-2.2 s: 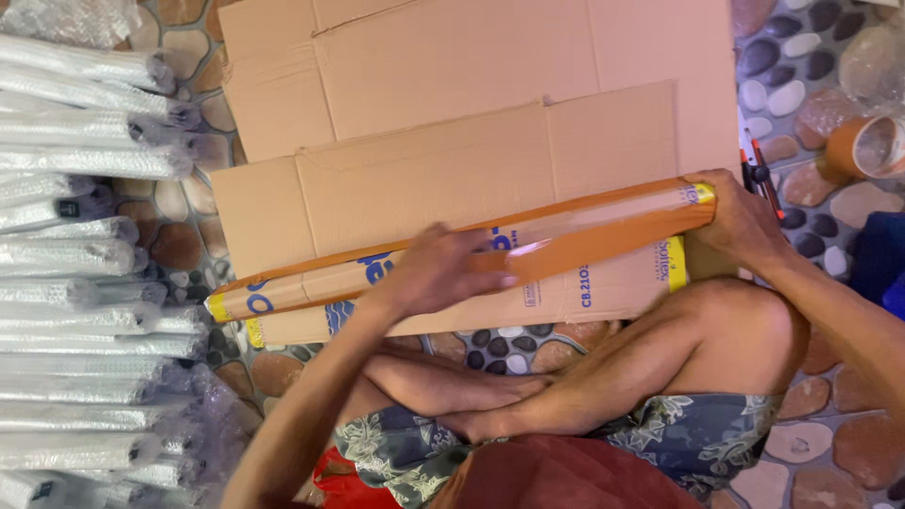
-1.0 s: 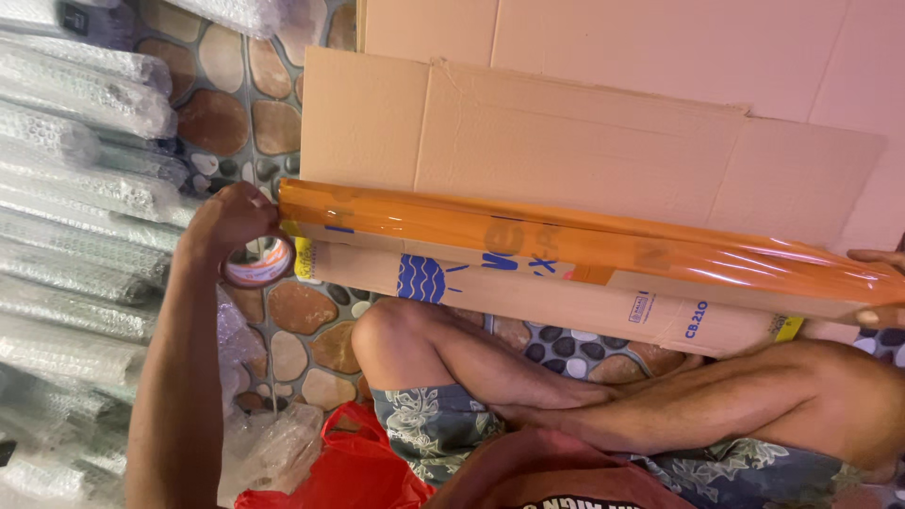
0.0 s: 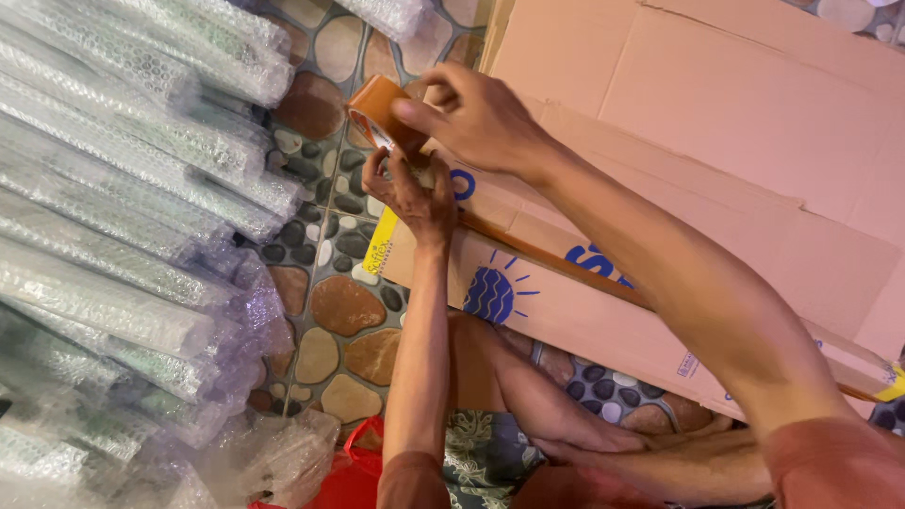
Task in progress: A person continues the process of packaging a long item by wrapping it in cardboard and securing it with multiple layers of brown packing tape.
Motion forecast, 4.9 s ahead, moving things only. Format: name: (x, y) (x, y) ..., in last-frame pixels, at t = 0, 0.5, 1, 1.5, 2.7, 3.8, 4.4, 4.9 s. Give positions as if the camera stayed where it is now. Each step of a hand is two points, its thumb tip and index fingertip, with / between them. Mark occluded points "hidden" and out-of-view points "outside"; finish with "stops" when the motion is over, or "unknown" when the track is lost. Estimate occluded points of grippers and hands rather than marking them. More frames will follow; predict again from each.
long cardboard package covered in brown tape: (629, 273) (595, 265) (636, 275) (569, 274) outside (673, 246) (672, 232) (615, 219)
brown packing tape roll: (385, 116) (451, 180) (541, 190) outside outside outside stops
left hand: (431, 167)/(404, 152) (430, 172)/(391, 158) (443, 223)/(435, 148) (429, 222)/(428, 152) (890, 433)/outside (785, 430)/(854, 391) (818, 441)/(844, 395) (765, 353)/(771, 342)
right hand: (409, 125)/(431, 107) (473, 182)/(493, 190) (495, 206)/(517, 205) outside outside outside outside outside

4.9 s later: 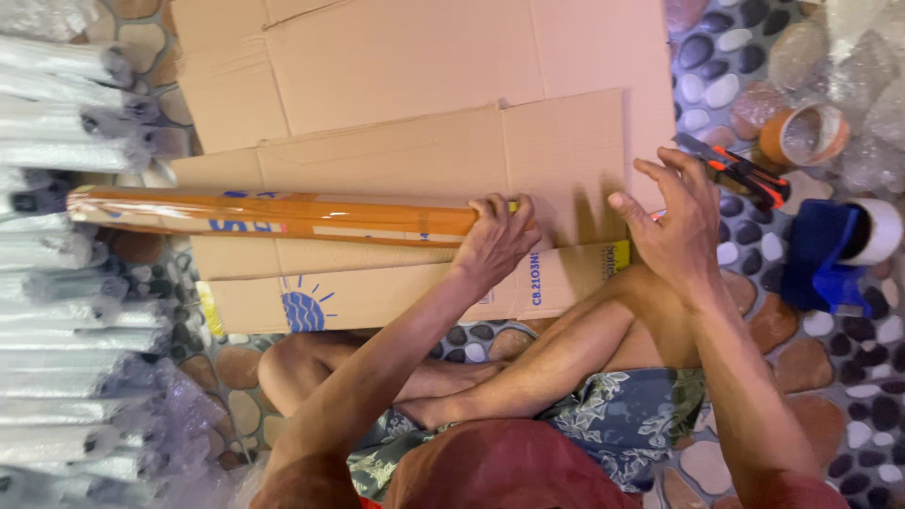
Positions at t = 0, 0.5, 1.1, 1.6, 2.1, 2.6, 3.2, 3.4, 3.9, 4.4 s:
long cardboard package covered in brown tape: (300, 216) (316, 291) (382, 267) (359, 269) (527, 146) outside outside stops
cardboard sheet with blue sun print: (403, 191) (403, 191) (403, 191) (403, 191) (403, 191) (403, 191) (403, 191) (386, 203) (381, 221) (348, 225)
left hand: (521, 245)/(531, 231) (519, 389)/(508, 350) (226, 314)/(192, 273) (217, 301)/(178, 269) unknown
right hand: (620, 200)/(644, 168) (489, 335)/(479, 287) (580, 284)/(573, 240) (577, 288)/(574, 243) (718, 306)/(809, 258) outside (643, 290)/(650, 264) (512, 328)/(485, 256) (489, 312)/(478, 300) (510, 271)/(517, 275)

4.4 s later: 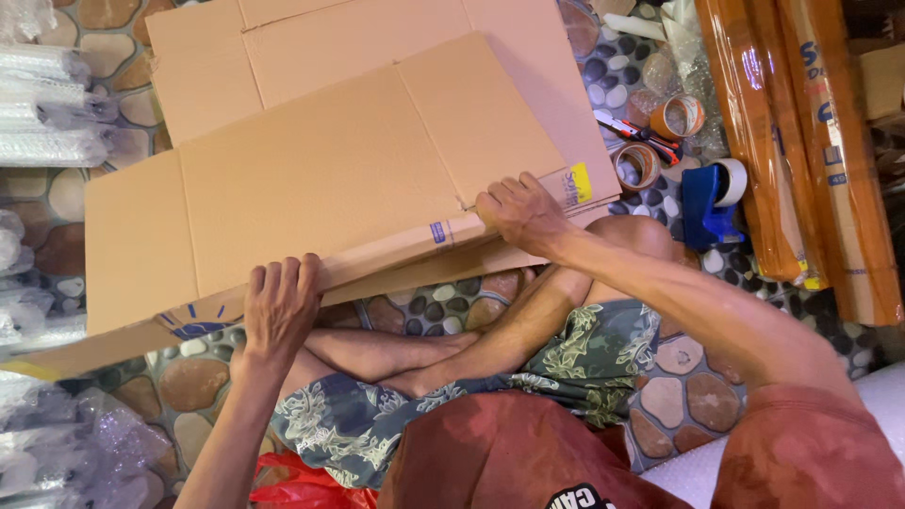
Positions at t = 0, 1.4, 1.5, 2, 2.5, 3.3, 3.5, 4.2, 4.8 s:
cardboard sheet with blue sun print: (332, 198) (357, 178) (353, 173) (330, 184) (341, 167) (356, 162) (362, 159) (359, 157) (380, 174)
long bubble-wrapped rod: hidden outside outside outside (115, 146) (376, 232) (366, 219) hidden hidden
left hand: (304, 293)/(301, 268) (246, 298)/(212, 271) (71, 330)/(8, 357) (48, 405)/(55, 390) (452, 258)/(408, 213) (408, 258)/(380, 253) (402, 242)/(377, 234) (412, 266)/(375, 225) (409, 258)/(370, 227)
right hand: (489, 214)/(495, 215) (484, 241)/(501, 215) (490, 237)/(502, 206) (407, 268)/(407, 227) (377, 195)/(350, 155) (471, 228)/(440, 224) (439, 215)/(446, 222) (451, 244)/(453, 207) (521, 225)/(511, 183)

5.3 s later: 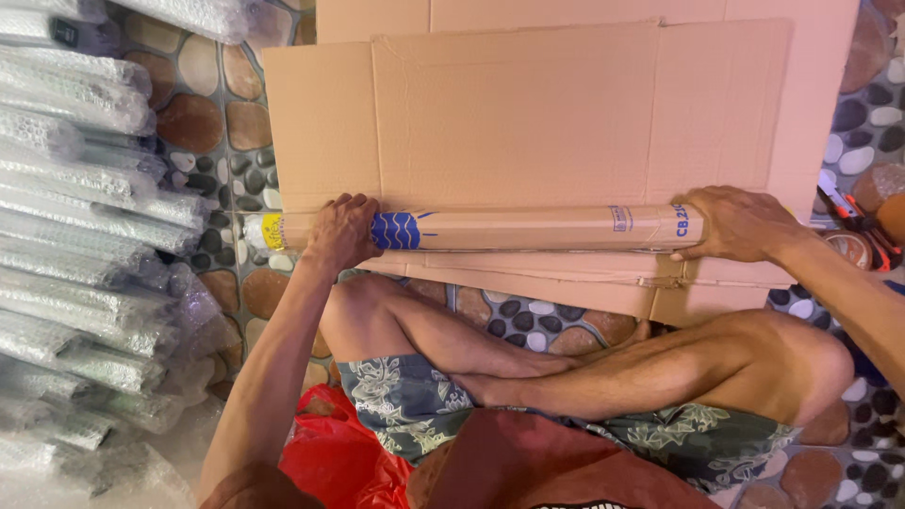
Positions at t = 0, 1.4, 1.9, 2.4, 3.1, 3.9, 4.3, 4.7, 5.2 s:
cardboard sheet with blue sun print: (523, 156) (507, 164) (515, 173) (522, 219) (525, 199) (538, 166) (536, 134) (534, 137) (535, 143)
left hand: (378, 261)/(376, 224) (465, 265)/(419, 228) (457, 262)/(423, 228) (480, 283)/(454, 235) (505, 255)/(473, 211) (533, 210)/(502, 162) (532, 183)/(497, 132) (535, 182)/(496, 131) (534, 189)/(502, 126)
right hand: (677, 267)/(673, 217) (624, 239)/(604, 190) (659, 242)/(660, 188) (660, 298)/(681, 242) (625, 259)/(627, 210) (582, 207)/(591, 154) (564, 156)/(579, 105) (554, 176)/(569, 122) (552, 181)/(563, 133)

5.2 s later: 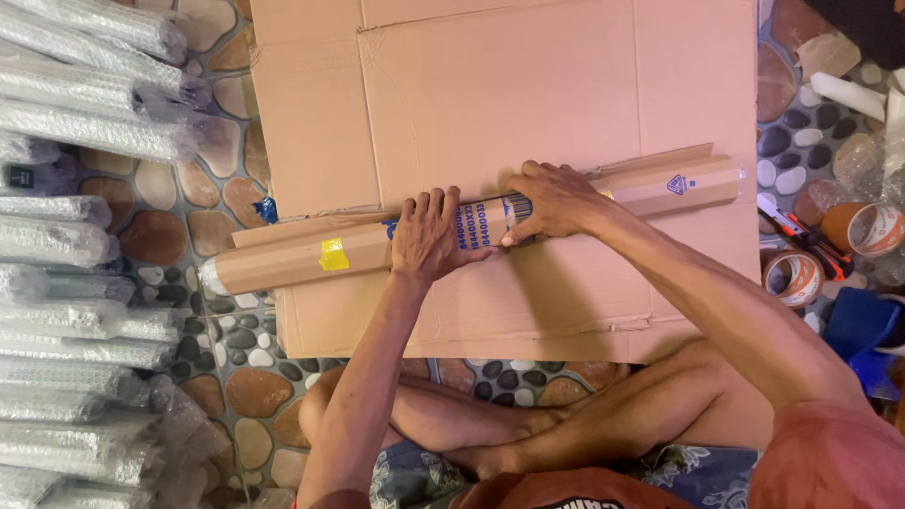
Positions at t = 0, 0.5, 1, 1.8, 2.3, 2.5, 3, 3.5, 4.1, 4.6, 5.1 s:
brown packing tape roll: (792, 277) (792, 277) (792, 277) (792, 277) (795, 284) (789, 308) (531, 338) (531, 339) (532, 337) (583, 339) (533, 406)
cardboard sheet with blue sun print: (484, 222) (484, 222) (497, 184) (667, 159) (533, 262) (517, 271) (514, 290) (489, 303) (476, 307) (480, 297) (490, 296)
left hand: (492, 260)/(451, 207) (494, 255)/(455, 216) (502, 228)/(476, 178) (700, 246)/(649, 211) (523, 295)/(520, 251) (520, 306)/(497, 265) (508, 300)/(498, 280) (502, 299)/(497, 280) (499, 304)/(494, 281) (536, 319)/(497, 277) (525, 323)/(498, 278)
right hand: (505, 257)/(510, 205) (596, 241)/(604, 179) (601, 241)/(629, 186) (574, 428)/(585, 364) (788, 318)/(792, 310) (784, 349)/(789, 334) (528, 374)/(533, 368) (535, 376)/(537, 349) (528, 395)/(524, 370) (576, 344)/(592, 350) (556, 439)/(547, 411)

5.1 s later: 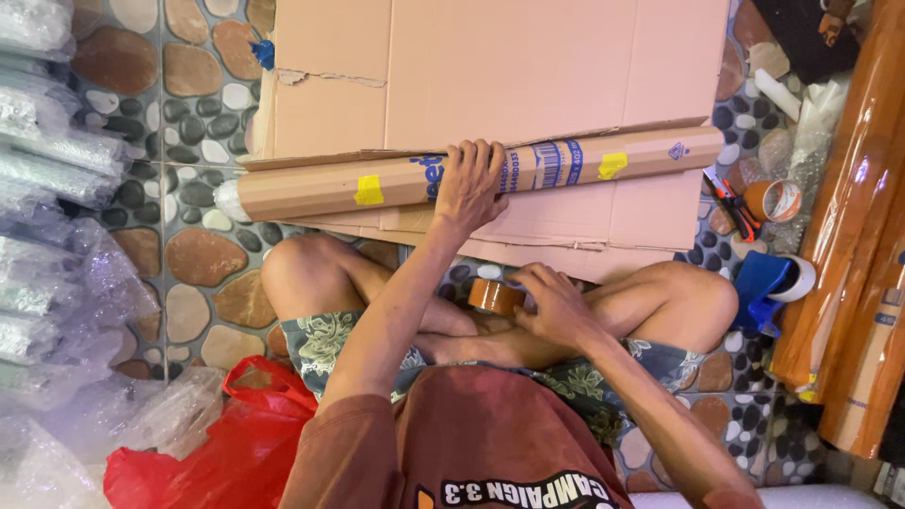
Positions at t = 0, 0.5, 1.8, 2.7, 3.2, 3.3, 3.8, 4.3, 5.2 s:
brown packing tape roll: (496, 297) (534, 249) (521, 215) (563, 214) (521, 218) (522, 217) (510, 217) stops
left hand: (506, 208)/(494, 149) (505, 209)/(495, 150) (490, 185)/(494, 146) (516, 217)/(495, 148) (489, 191)/(495, 149) (489, 188)/(495, 150) (493, 179)/(495, 146) (495, 179)/(495, 147) (507, 195)/(493, 149)
right hand: (518, 316)/(513, 289) (543, 244)/(539, 247) (527, 241)/(529, 227) (562, 201)/(564, 221) (531, 223)/(536, 207) (528, 226)/(542, 189) (506, 223)/(501, 179) (503, 215)/(498, 178) (516, 203)/(494, 177)

